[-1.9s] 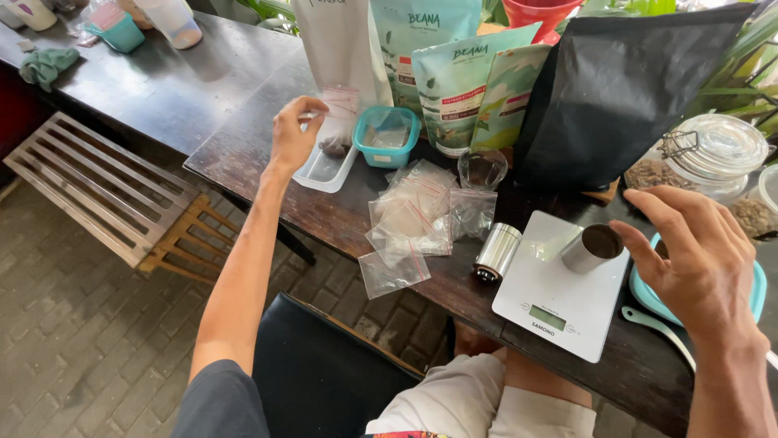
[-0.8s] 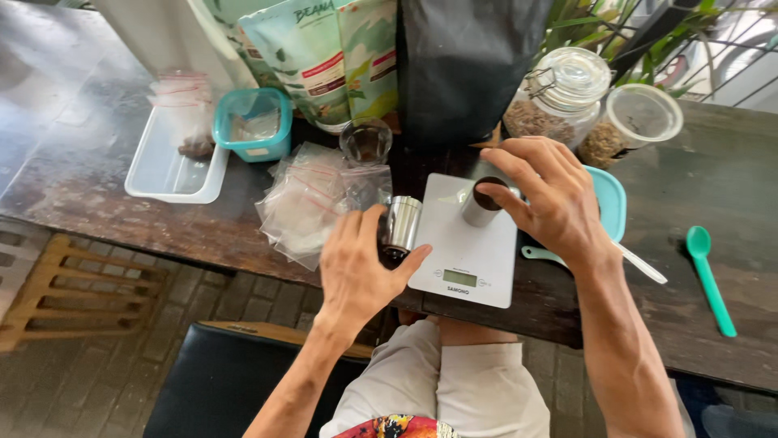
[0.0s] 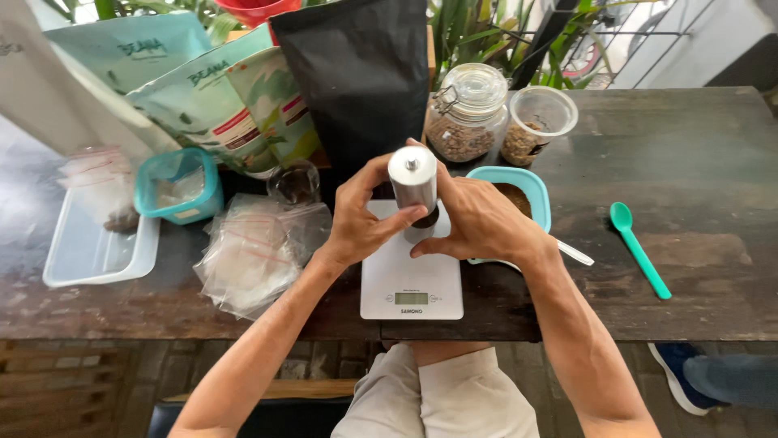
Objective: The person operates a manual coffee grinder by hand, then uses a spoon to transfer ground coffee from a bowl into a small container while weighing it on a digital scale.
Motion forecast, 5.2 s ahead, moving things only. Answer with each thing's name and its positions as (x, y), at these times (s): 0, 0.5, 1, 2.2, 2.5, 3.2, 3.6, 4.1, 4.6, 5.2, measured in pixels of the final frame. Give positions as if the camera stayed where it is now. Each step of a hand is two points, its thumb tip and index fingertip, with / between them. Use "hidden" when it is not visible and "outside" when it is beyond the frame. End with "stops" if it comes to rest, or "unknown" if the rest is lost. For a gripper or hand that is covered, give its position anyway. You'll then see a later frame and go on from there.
steel coffee grinder body: (416, 192) (418, 202) (422, 206) (417, 204) (416, 207) (419, 209) (422, 206) (422, 205) (419, 209) (423, 202)
steel grinder catch cup: (424, 219) (424, 224) (421, 231) (409, 220) (409, 222) (411, 226) (414, 227) (415, 225) (413, 234) hidden
round steel grinder lid: (412, 165) (417, 182) (424, 188) (426, 189) (423, 194) (425, 193) (466, 153) (609, 229) (578, 242) (578, 242)
long metal spoon: (566, 249) (566, 249) (566, 249) (566, 249) (566, 249) (566, 249) (566, 249) (566, 249) (511, 230) (509, 202)
left hand: (420, 210)/(401, 157) (429, 219)/(413, 169) (433, 226)/(414, 177) (429, 226)/(414, 179) (429, 222)/(415, 178) (433, 223)/(425, 187) (435, 227)/(425, 193) (428, 233)/(425, 174) (412, 223)/(427, 146) (433, 217)/(430, 155)
right hand: (416, 257)/(419, 140) (416, 249)/(420, 136) (420, 245)/(418, 138) (422, 233)/(405, 156) (415, 218)/(400, 171) (411, 215)/(406, 175) (448, 175)/(453, 127) (594, 243)/(612, 212) (560, 260)/(583, 222) (582, 211)/(564, 207)

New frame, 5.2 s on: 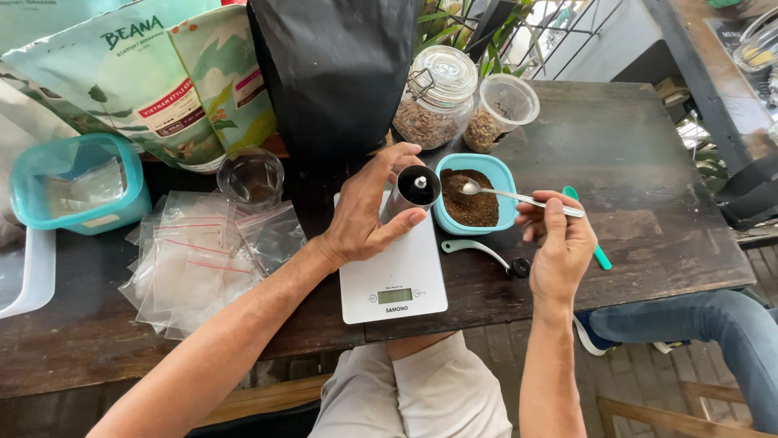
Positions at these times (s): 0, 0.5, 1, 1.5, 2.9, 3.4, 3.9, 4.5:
long metal spoon: (519, 197) (544, 200) (516, 199) hidden (497, 214) (518, 210) (495, 207) (457, 211)
left hand: (426, 213)/(417, 146) (439, 217)/(426, 164) (438, 216)/(436, 170) (441, 217)/(434, 174) (442, 219)/(442, 175) stops
right hand: (555, 200)/(536, 196) (594, 204)/(570, 199) (597, 194)/(567, 194) (567, 225)/(546, 214) (542, 213)/(523, 213) (579, 217)/(560, 211) (594, 216)/(569, 210) (529, 265)/(508, 254)

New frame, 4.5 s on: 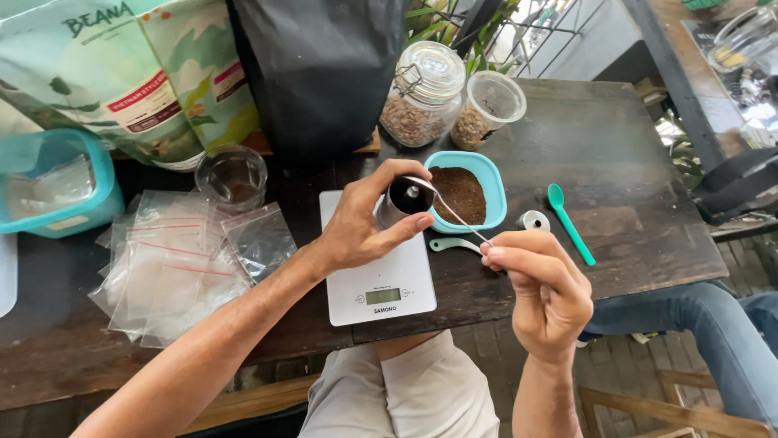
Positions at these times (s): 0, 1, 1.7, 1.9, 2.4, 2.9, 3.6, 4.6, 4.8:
long metal spoon: (459, 219) (526, 211) (541, 204) (517, 203) (485, 215) (472, 226) (496, 217) (508, 208) (488, 215)
right hand: (517, 263)/(496, 252) (562, 222)/(541, 215) (603, 219)/(572, 214) (582, 217)/(555, 210) (543, 238)/(526, 224) (528, 267)/(511, 252) (528, 225)/(509, 221) (563, 231)/(539, 217) (539, 244)/(522, 228)

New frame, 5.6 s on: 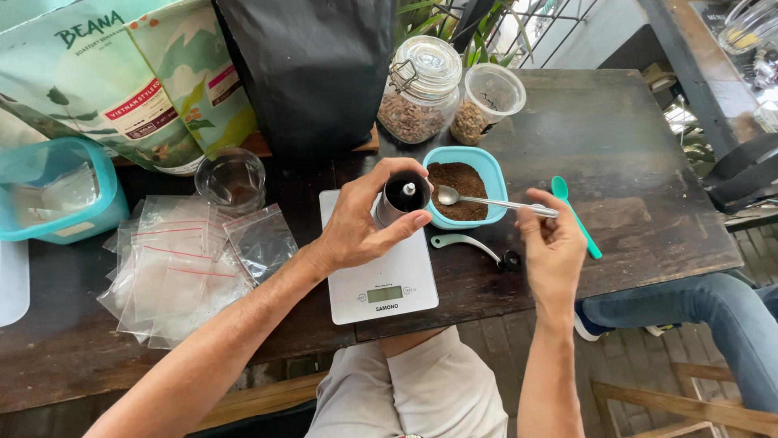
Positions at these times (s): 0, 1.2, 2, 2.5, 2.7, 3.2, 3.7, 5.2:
steel coffee grinder body: (402, 198) (402, 200) (398, 201) (395, 204) (397, 205) (393, 204) (402, 201) (402, 233)
round steel grinder lid: hidden (563, 205) (400, 194) (399, 194) (401, 194) (399, 197) (408, 192) (415, 232)
grinder crank handle with black knob: (474, 242) (474, 242) (474, 242) (474, 242) (474, 242) (474, 242) (471, 241) (467, 212)
left hand: (428, 214)/(426, 170) (428, 218)/(419, 178) (428, 215)/(423, 169) (427, 217)/(421, 177) (427, 218)/(421, 179) (430, 225)/(421, 186) (429, 222)/(413, 177) (442, 253)/(426, 209)
right hand: (525, 208)/(537, 196) (553, 224)/(582, 192) (390, 215)/(401, 181) (388, 216)/(402, 181) (388, 215)/(405, 172) (394, 224)/(401, 206) (486, 260)/(498, 236) (479, 210)/(477, 210)

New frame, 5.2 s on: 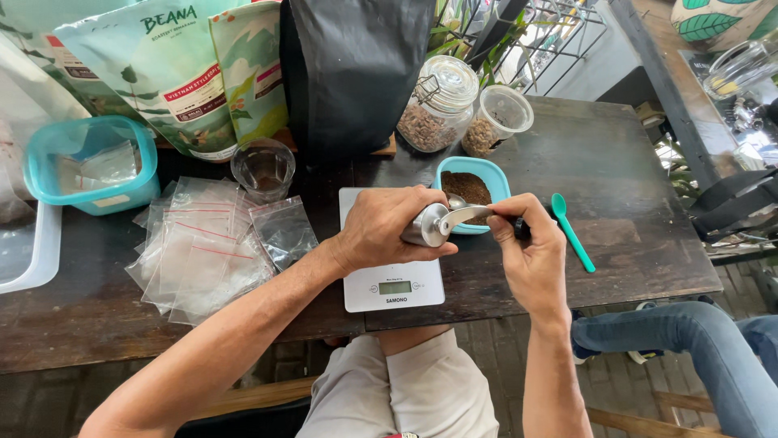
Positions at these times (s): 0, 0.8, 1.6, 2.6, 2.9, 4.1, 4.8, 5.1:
steel coffee grinder body: (422, 226) (422, 234) (406, 203) (412, 207) (416, 212) (445, 165) (420, 181) (411, 176)
round steel grinder lid: (435, 225) (434, 234) (417, 198) (423, 204) (428, 208) (456, 164) (432, 177) (422, 172)
grinder crank handle with black knob: (480, 213) (464, 207) (445, 233) (457, 203) (443, 247) (485, 104) (461, 165) (444, 212)
left hand: (457, 247)/(446, 205) (451, 249)/(446, 212) (444, 216)/(425, 188) (448, 217)/(433, 189) (445, 225)/(434, 191) (480, 166)/(468, 150) (451, 191)/(445, 162) (440, 188)/(428, 160)
right hand: (492, 211)/(490, 211) (480, 185)/(474, 185) (409, 301)/(425, 311) (496, 212)/(491, 194) (450, 305)/(443, 297) (552, 128)/(538, 99) (496, 171)/(491, 158) (439, 265)/(450, 245)

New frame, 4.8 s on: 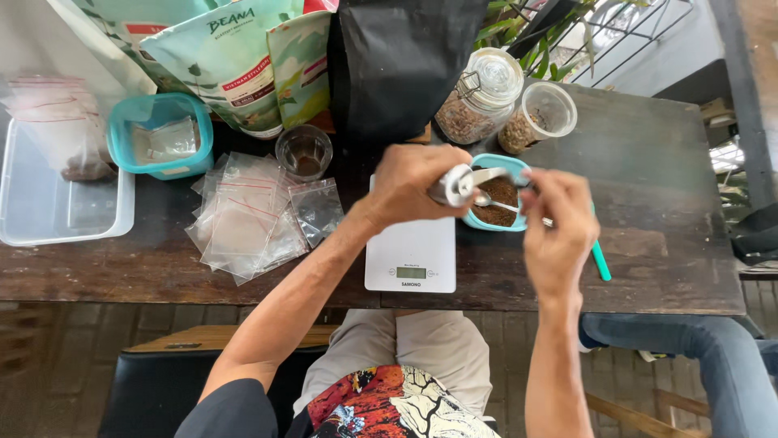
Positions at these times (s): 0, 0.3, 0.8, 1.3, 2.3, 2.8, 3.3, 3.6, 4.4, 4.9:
steel coffee grinder body: (447, 187) (440, 181) (446, 191) (452, 200) (453, 213) (465, 219) (454, 192) (467, 196) (444, 175) hidden
round steel grinder lid: (459, 185) (451, 179) (458, 189) (466, 199) (463, 214) (478, 219) (466, 191) (476, 196) (456, 174) hidden
grinder crank handle with black knob: (490, 175) (465, 220) (416, 217) (497, 183) (432, 192) (504, 171) (469, 231) (438, 227) (483, 181) hidden
left hand: (476, 200)/(474, 173) (466, 195)/(458, 168) (464, 214)/(461, 195) (484, 207)/(475, 181) (469, 204)/(466, 191) (489, 221)/(484, 197) (483, 202)/(468, 170) (474, 200)/(474, 186) (477, 174)/(458, 156) (463, 218)/(474, 222)
right hand: (523, 187)/(520, 174) (453, 270)/(466, 254) (405, 219)/(407, 197) (525, 189)/(534, 179) (407, 203)/(415, 174) (534, 143)/(542, 133) (447, 285)/(459, 270) (409, 238)/(425, 213) (503, 206)/(509, 205) (423, 233)/(426, 219)

